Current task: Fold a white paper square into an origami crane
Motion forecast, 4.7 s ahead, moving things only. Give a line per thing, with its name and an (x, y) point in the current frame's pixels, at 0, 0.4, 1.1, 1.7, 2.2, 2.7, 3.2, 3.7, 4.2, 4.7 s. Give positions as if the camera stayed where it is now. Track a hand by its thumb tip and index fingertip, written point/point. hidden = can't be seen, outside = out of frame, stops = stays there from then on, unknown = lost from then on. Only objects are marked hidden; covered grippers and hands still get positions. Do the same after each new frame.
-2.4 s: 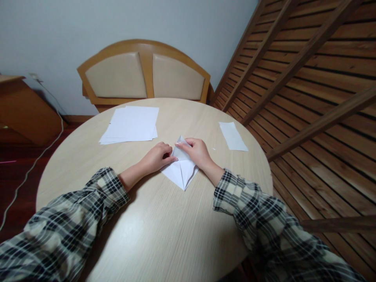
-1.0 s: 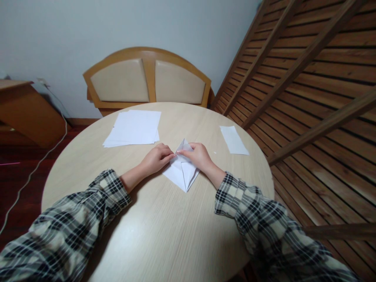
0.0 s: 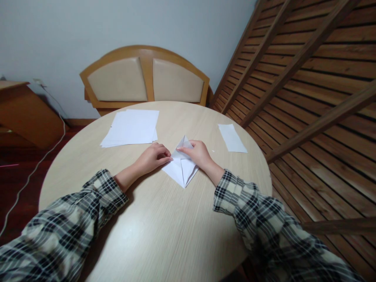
left hand: (172, 159)/(169, 159) (172, 160)/(168, 159) (175, 164)/(168, 158) (175, 168)/(169, 159) (171, 170)/(171, 165) (170, 171)/(170, 165) (170, 170)/(169, 165) (172, 174)/(175, 169) (172, 176)/(178, 171) (174, 192)/(184, 181)

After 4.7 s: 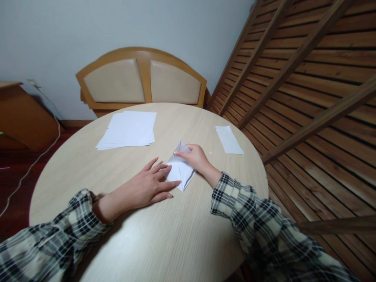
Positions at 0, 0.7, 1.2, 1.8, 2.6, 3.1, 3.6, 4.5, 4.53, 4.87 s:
partly folded white origami paper: (179, 168) (178, 168) (178, 169) (178, 168) (178, 168) (178, 169) (178, 169) (177, 161) stops
left hand: (171, 196)/(181, 184) (165, 163)/(164, 163) (171, 162)/(168, 159) (174, 162)/(166, 164) (174, 162)/(167, 164) (174, 162)/(167, 164) (174, 162)/(167, 164) (172, 151)/(167, 157) stops
right hand: (173, 153)/(181, 157) (172, 154)/(180, 157) (172, 154)/(181, 157) (172, 154)/(178, 156) (174, 147)/(178, 154) (175, 143)/(174, 144) (180, 136)/(176, 140) (193, 143)/(188, 147) (193, 143)/(188, 148) (190, 154)/(186, 155)

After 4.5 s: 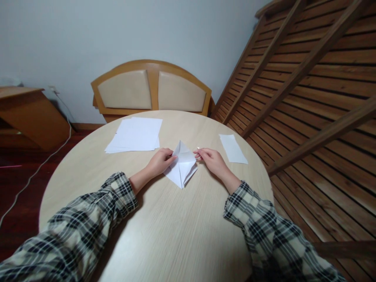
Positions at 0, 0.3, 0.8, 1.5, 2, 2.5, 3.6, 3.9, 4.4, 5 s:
left hand: (177, 156)/(171, 162) (175, 156)/(171, 162) (177, 163)/(171, 162) stops
right hand: (197, 150)/(192, 154) (194, 161)/(190, 162) (191, 165)/(186, 165) (190, 165)/(188, 165) (189, 164)/(187, 165) (187, 164)/(187, 164) (182, 165)/(185, 162) (182, 165)/(184, 162) (181, 162)/(182, 158) (183, 154)/(181, 157)

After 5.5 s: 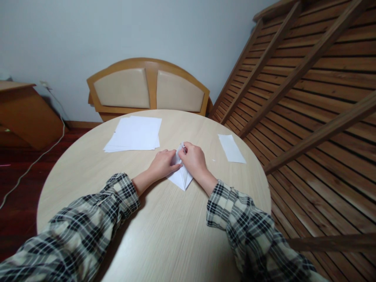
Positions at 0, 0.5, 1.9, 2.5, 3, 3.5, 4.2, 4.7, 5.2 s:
left hand: (180, 164)/(176, 161) (180, 165)/(176, 160) (178, 156)/(181, 150) (185, 150)/(185, 151) (183, 145)/(184, 145) (178, 141)/(183, 141) (185, 149)/(186, 154) (184, 144)/(187, 149) (182, 141)/(187, 146)
right hand: (182, 150)/(181, 153) (182, 147)/(180, 149) (181, 163)/(184, 168) stops

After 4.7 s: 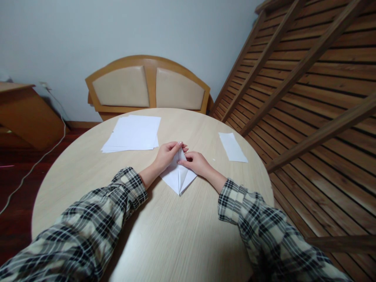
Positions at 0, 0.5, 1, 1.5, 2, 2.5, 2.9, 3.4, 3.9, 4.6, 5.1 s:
left hand: (183, 143)/(186, 148) (181, 139)/(186, 145) (184, 145)/(183, 148) (182, 143)/(185, 147) (180, 141)/(182, 144) (180, 140)/(181, 145) (176, 138)/(182, 142) (183, 153)/(180, 158) (182, 145)/(182, 147) (178, 137)/(183, 143) (182, 149)/(181, 151)

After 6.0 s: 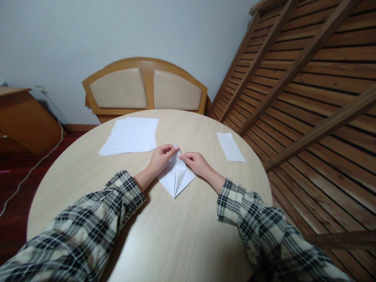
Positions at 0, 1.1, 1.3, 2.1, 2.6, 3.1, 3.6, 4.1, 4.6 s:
right hand: (179, 157)/(185, 165) (179, 155)/(183, 163) (179, 155)/(183, 162) (179, 154)/(181, 161) (179, 154)/(179, 159) (179, 153)/(178, 158) (178, 153)/(177, 157) (179, 153)/(177, 156) (178, 156)/(182, 164)

